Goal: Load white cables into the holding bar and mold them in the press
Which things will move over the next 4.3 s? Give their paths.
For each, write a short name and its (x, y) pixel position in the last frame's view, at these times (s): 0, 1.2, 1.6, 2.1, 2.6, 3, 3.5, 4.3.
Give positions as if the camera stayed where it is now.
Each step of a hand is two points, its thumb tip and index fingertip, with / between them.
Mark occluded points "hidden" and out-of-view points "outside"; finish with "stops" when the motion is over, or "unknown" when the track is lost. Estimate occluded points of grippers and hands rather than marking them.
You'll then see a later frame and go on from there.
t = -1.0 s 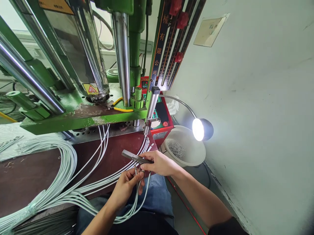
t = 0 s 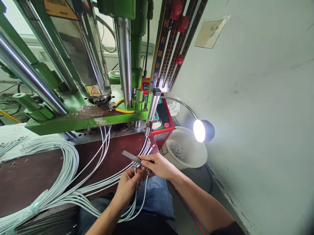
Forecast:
metal holding bar: (137, 160) (140, 159) (139, 159) (143, 154) (142, 155) (139, 157) (138, 157) (130, 151)
bunch of white cables: (136, 198) (138, 197) (138, 197) (138, 195) (138, 195) (138, 195) (136, 196) (133, 188)
left hand: (145, 169)/(141, 180) (146, 169)/(139, 175) (145, 168)/(140, 173) (137, 161)/(137, 169) (138, 162)/(140, 171) (137, 164)/(135, 181) (140, 163)/(136, 182) (140, 187)/(140, 197)
right hand: (141, 163)/(135, 159) (145, 162)/(139, 159) (145, 162)/(139, 157) (149, 158)/(142, 153) (147, 159)/(141, 154) (145, 160)/(139, 155) (144, 160)/(138, 155) (136, 153)/(130, 151)

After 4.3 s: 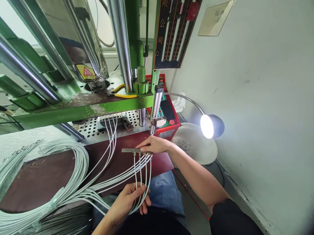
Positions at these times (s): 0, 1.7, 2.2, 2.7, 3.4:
metal holding bar: (136, 150) (132, 138) stops
metal holding bar: hidden hidden (119, 129) (117, 134) (105, 141)
bunch of white cables: (141, 186) (137, 163) stops
bunch of white cables: (111, 145) (109, 145) (97, 155) (91, 155) (112, 166)
left hand: (147, 186)/(148, 195) (113, 124)/(116, 123) (99, 136)/(104, 137) (96, 135)/(103, 134) (114, 159)/(119, 159)

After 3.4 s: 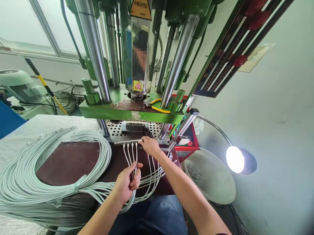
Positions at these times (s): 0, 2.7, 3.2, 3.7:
metal holding bar: (128, 142) (133, 137) stops
bunch of white cables: (132, 167) (150, 190) hidden hidden
right hand: (139, 143)/(142, 140) (139, 176)/(137, 184) (155, 172)/(130, 178) (164, 162)/(161, 163)

